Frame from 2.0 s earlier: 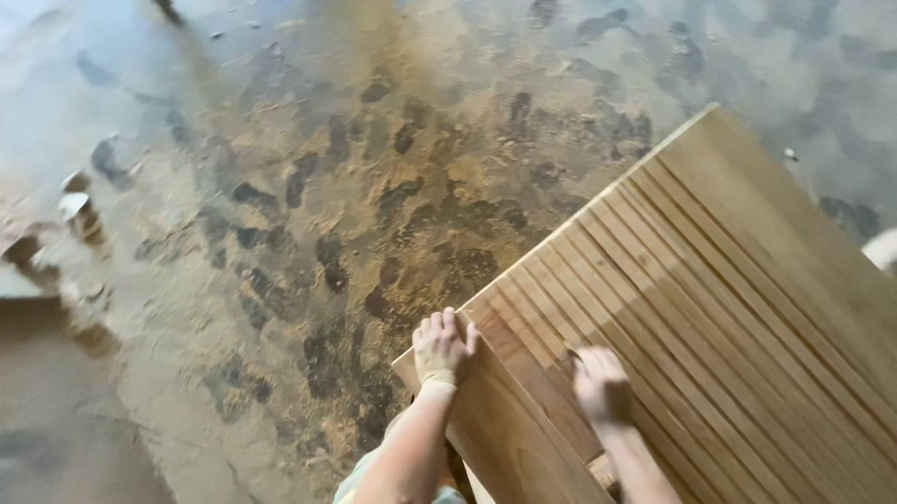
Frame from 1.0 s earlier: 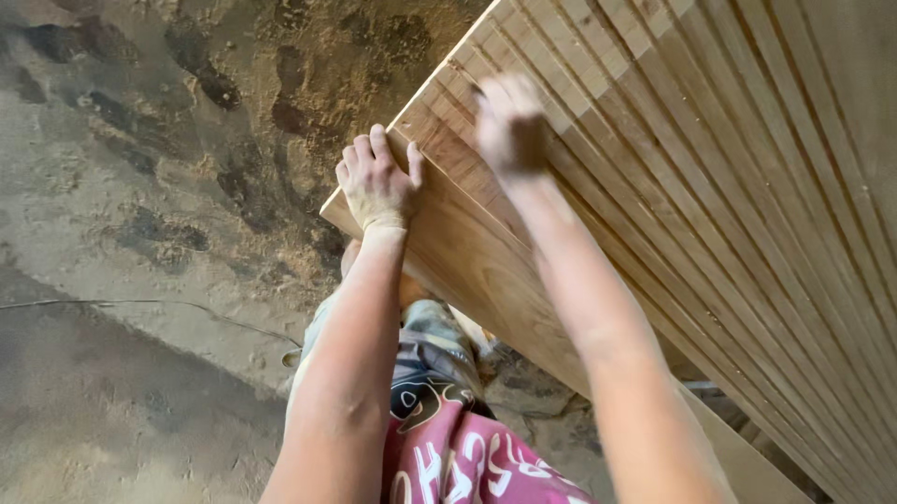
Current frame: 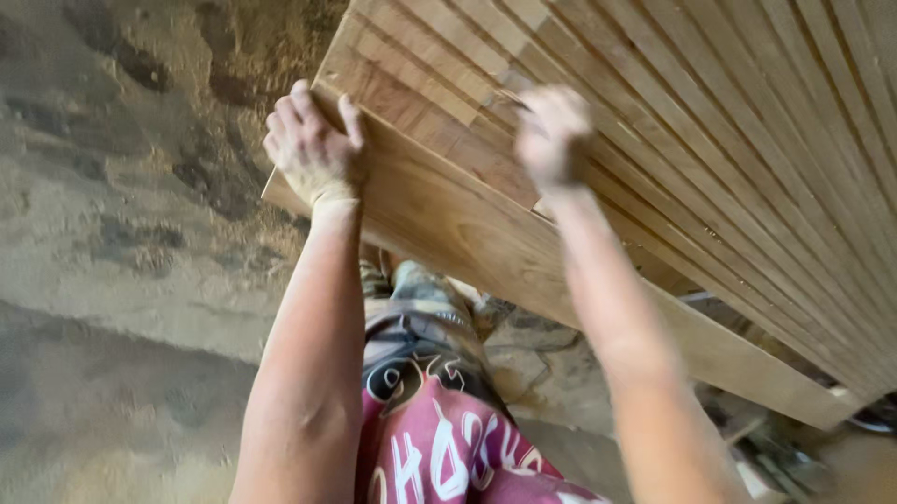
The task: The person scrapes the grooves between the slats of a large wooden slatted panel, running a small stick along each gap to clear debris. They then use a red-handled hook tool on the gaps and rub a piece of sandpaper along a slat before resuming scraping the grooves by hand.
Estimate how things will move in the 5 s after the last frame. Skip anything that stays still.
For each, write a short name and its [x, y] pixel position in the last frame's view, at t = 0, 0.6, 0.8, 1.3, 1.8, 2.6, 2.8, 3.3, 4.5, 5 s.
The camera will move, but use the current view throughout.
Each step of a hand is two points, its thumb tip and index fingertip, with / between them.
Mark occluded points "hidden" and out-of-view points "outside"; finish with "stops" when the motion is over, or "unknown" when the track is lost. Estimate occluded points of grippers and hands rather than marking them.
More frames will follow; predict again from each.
small brown scraping stick: [514, 101] [509, 102] [502, 98] [549, 105] [519, 118] [528, 117] [491, 90] [504, 106] [517, 112] [515, 117]
left hand: [345, 98]/[300, 82] [336, 109]/[296, 91] [333, 109]/[295, 91] [335, 113]/[296, 94] [328, 114]/[289, 95] [331, 109]/[288, 90] [330, 107]/[289, 88] [328, 103]/[286, 90] stops
right hand: [519, 99]/[512, 99] [513, 111]/[515, 108] [507, 106]/[510, 107] [565, 126]/[555, 100] [531, 127]/[534, 116] [521, 111]/[517, 104] [518, 101]/[513, 95] [512, 113]/[509, 107] [512, 105]/[507, 102] [522, 109]/[515, 108]

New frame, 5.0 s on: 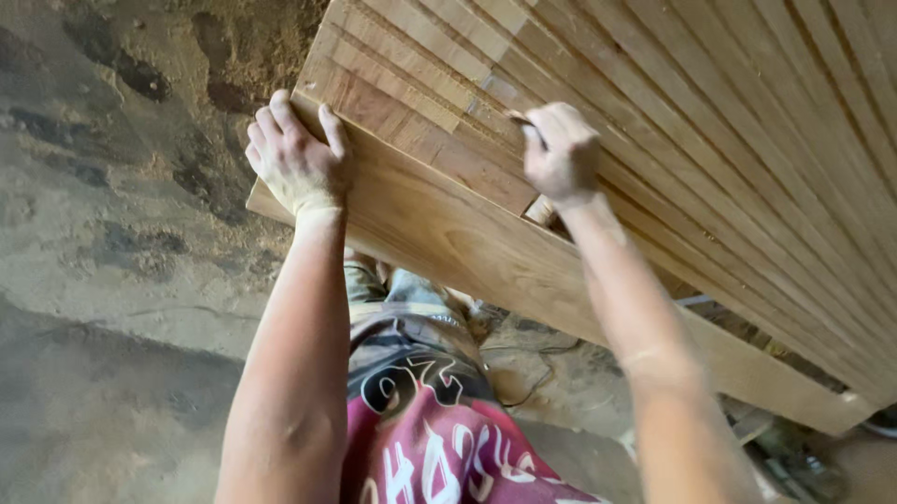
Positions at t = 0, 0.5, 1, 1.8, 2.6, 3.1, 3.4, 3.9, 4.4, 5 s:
small brown scraping stick: [520, 120] [504, 105] [433, 35] hidden [473, 86] [528, 115] [594, 158] [568, 138] [520, 107] [558, 130]
left hand: [327, 110]/[283, 95] [317, 103]/[275, 91] [322, 72]/[271, 58] [296, 74]/[259, 71] [301, 79]/[263, 70] [304, 80]/[266, 71] stops
right hand: [527, 112]/[521, 112] [509, 107]/[506, 100] [452, 31]/[436, 25] [533, 90]/[517, 83] [488, 88]/[489, 94] [541, 121]/[537, 114] [590, 143]/[588, 140] [570, 134]/[562, 130] [548, 118]/[542, 114] [561, 117]/[552, 110]

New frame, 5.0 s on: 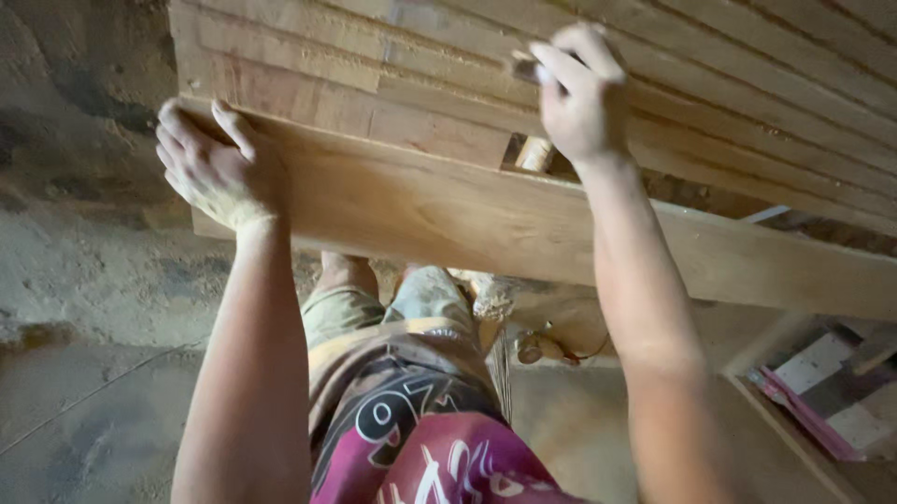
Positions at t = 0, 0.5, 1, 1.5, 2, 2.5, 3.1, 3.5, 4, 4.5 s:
small brown scraping stick: [527, 67] [507, 59] [471, 48] [518, 62] [478, 45] [479, 47] [478, 56] [448, 42] [398, 31] [447, 43]
right hand: [527, 50]/[512, 44] [517, 40]/[506, 37] [508, 40]/[503, 40] [516, 47]/[501, 44] [503, 42]/[493, 30] [514, 48]/[502, 33] [515, 55]/[504, 46] [481, 48]/[473, 34] [445, 40]/[431, 16] [456, 38]/[438, 16]

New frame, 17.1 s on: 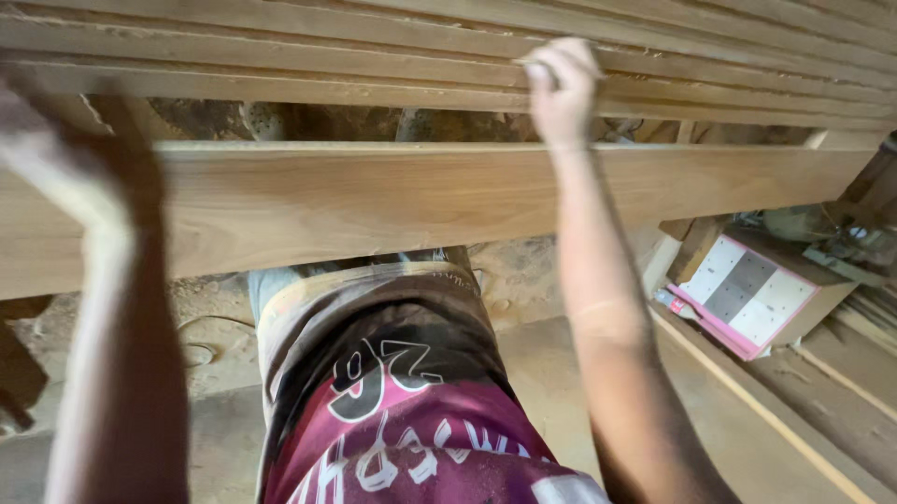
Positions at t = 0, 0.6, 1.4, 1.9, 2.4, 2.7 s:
small brown scraping stick: [526, 62] [585, 57] [492, 52] [507, 45] [505, 57] [497, 52]
left hand: [107, 100]/outside [316, 75]/[224, 30] [315, 73]/[227, 44] [320, 67]/[236, 48] [308, 76]/[222, 40] [313, 67]/[225, 56]
right hand: [535, 50]/[529, 53] [586, 43]/[584, 43] [499, 56]/[500, 53] [515, 45]/[515, 40] [512, 47]/[512, 51] [528, 45]/[528, 52]

